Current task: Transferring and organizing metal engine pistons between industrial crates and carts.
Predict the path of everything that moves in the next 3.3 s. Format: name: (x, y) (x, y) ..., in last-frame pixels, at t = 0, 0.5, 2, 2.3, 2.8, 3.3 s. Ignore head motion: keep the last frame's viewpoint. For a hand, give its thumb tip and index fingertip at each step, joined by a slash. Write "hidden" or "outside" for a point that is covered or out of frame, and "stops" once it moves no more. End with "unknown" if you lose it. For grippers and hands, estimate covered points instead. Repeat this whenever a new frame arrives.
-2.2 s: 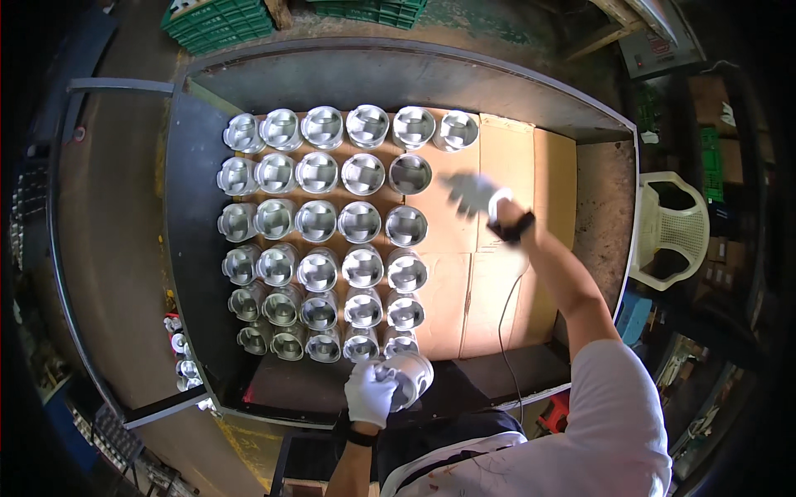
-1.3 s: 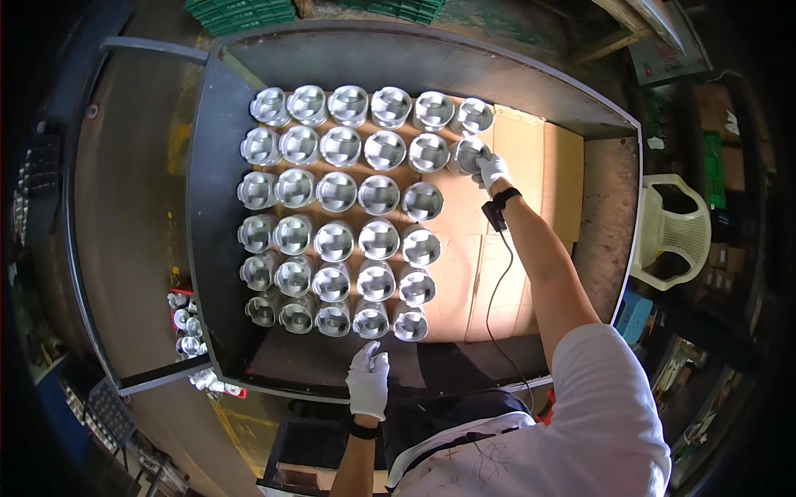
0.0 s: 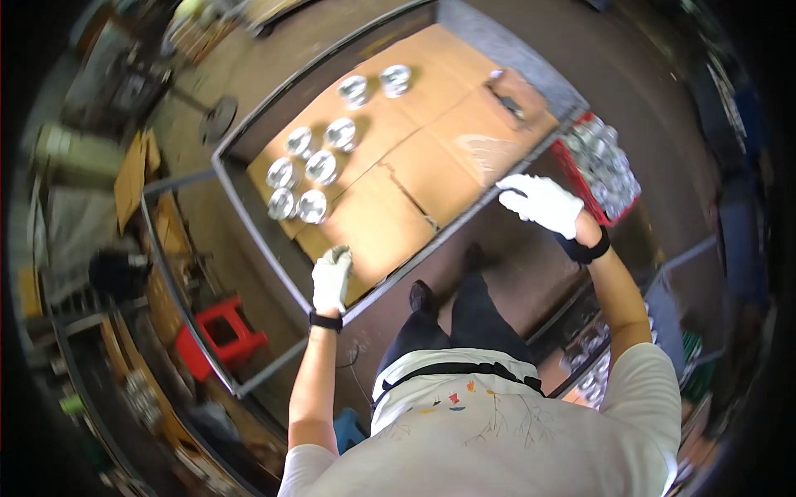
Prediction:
silver metal piston: (341, 133) (334, 129) (415, 124) (455, 171) (569, 379) (570, 426)
silver metal piston: (396, 81) (396, 81) (402, 127) (439, 154) (588, 353) (579, 436)
silver metal piston: (312, 206) (305, 197) (339, 194) (346, 198) (369, 249) (547, 304)
silver metal piston: (321, 166) (321, 166) (326, 177) (325, 183) (402, 246) (551, 310)
left hand: (348, 256)/(348, 251) (314, 210)/(304, 211) (340, 199)/(335, 199) (339, 198)/(339, 195) (371, 254)/(375, 226) (532, 305)/(550, 297)
right hand: (508, 203)/(506, 192) (346, 133)/(348, 128) (420, 141)/(419, 144) (459, 187)/(447, 182) (573, 370)/(572, 359) (570, 428)/(574, 422)

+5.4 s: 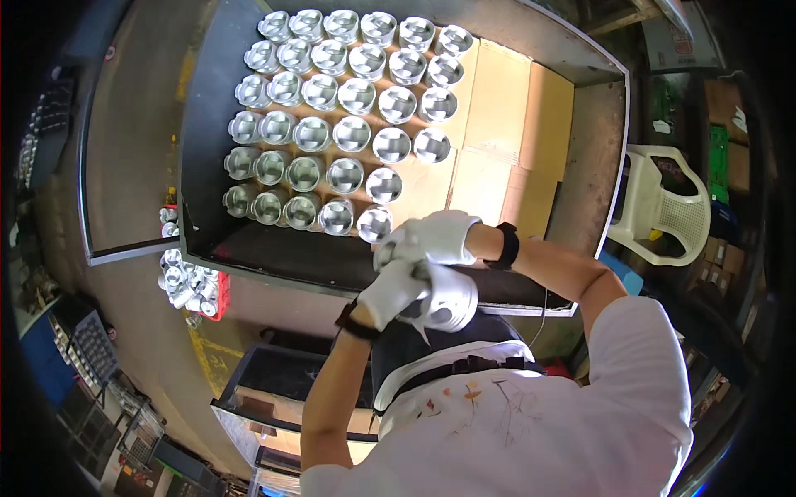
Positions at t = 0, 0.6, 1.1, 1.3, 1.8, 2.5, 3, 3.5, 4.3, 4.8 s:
silver metal piston: (444, 299) (398, 291) (400, 276) (418, 264) (420, 224) (408, 227) stops
silver metal piston: (398, 252) (427, 183) stops
silver metal piston: (347, 468) (347, 468) (347, 468) (347, 468) (347, 468) (347, 468) (347, 468) (348, 468) (389, 455) (385, 460)
silver metal piston: (426, 461) (426, 461) (426, 461) (426, 461) (426, 461) (426, 461) (426, 461) (427, 461) (427, 447) (417, 445)
left hand: (422, 292)/(425, 284) (379, 286)/(375, 283) (387, 265)/(378, 263) (410, 247)/(400, 245) (369, 284)/(358, 269) (357, 420)/(346, 415) (434, 465)/(431, 463) (428, 461)/(429, 464) (430, 448)/(428, 450) (415, 452)/(412, 449)
right hand: (411, 250)/(413, 238) (437, 187)/(433, 184) (418, 206)/(425, 217) (428, 256)/(427, 250) (425, 225)/(423, 230) (389, 240)/(389, 234) (354, 466)/(351, 460) (342, 467)/(335, 465) (386, 463)/(389, 460) (382, 466)/(387, 462)

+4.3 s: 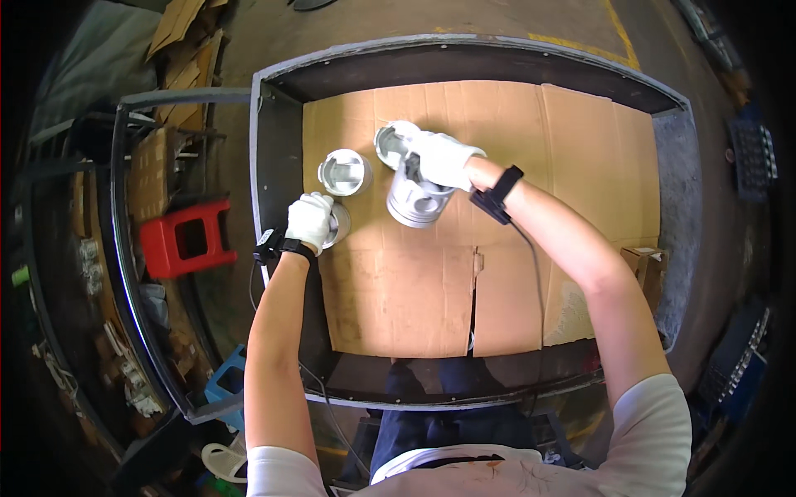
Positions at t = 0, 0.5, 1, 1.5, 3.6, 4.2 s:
silver metal piston: (419, 194) (435, 216) (545, 443) outside (427, 451) (425, 450)
silver metal piston: (397, 144) (427, 183) (560, 424) outside outside outside
silver metal piston: (345, 171) (356, 166) (392, 234) (452, 434) hidden outside
silver metal piston: (332, 224) (357, 227) (387, 277) (408, 455) hidden outside
left hand: (323, 213)/(325, 209) (351, 196)/(357, 185) (376, 250)/(386, 244) (417, 433)/(423, 424) unknown
right hand: (420, 159)/(409, 155) (437, 186)/(423, 185) (537, 434)/(537, 430) outside (430, 461)/(430, 456) (432, 459)/(430, 455)

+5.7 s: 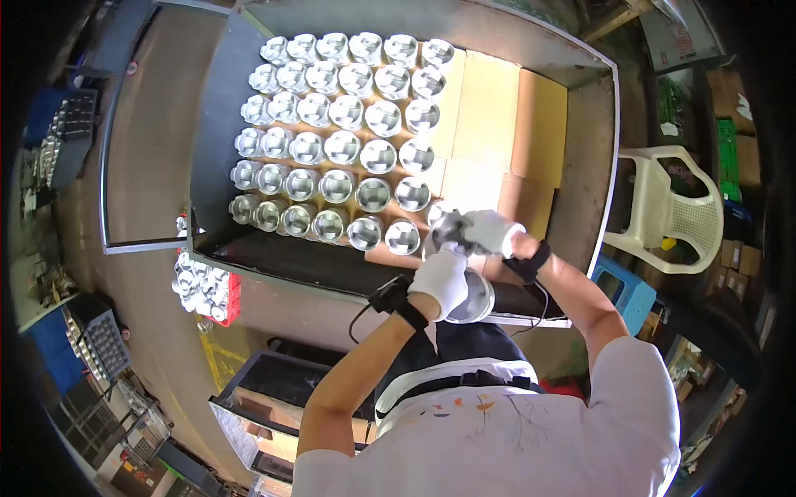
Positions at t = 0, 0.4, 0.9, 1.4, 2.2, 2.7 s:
silver metal piston: (450, 235) (462, 177) (453, 180) stops
silver metal piston: (466, 296) (430, 283) (415, 268) (467, 172) (460, 134) (460, 134)
left hand: (461, 279)/(460, 269) (416, 278)/(411, 265) (408, 256)/(401, 253) (428, 226)/(423, 213) (380, 310)/(374, 298) (394, 428)/(387, 423)
right hand: (469, 232)/(462, 231) (471, 179)/(469, 176) (460, 203)/(448, 196) (483, 166)/(479, 163) (492, 168)/(493, 168) (393, 354)/(388, 343)

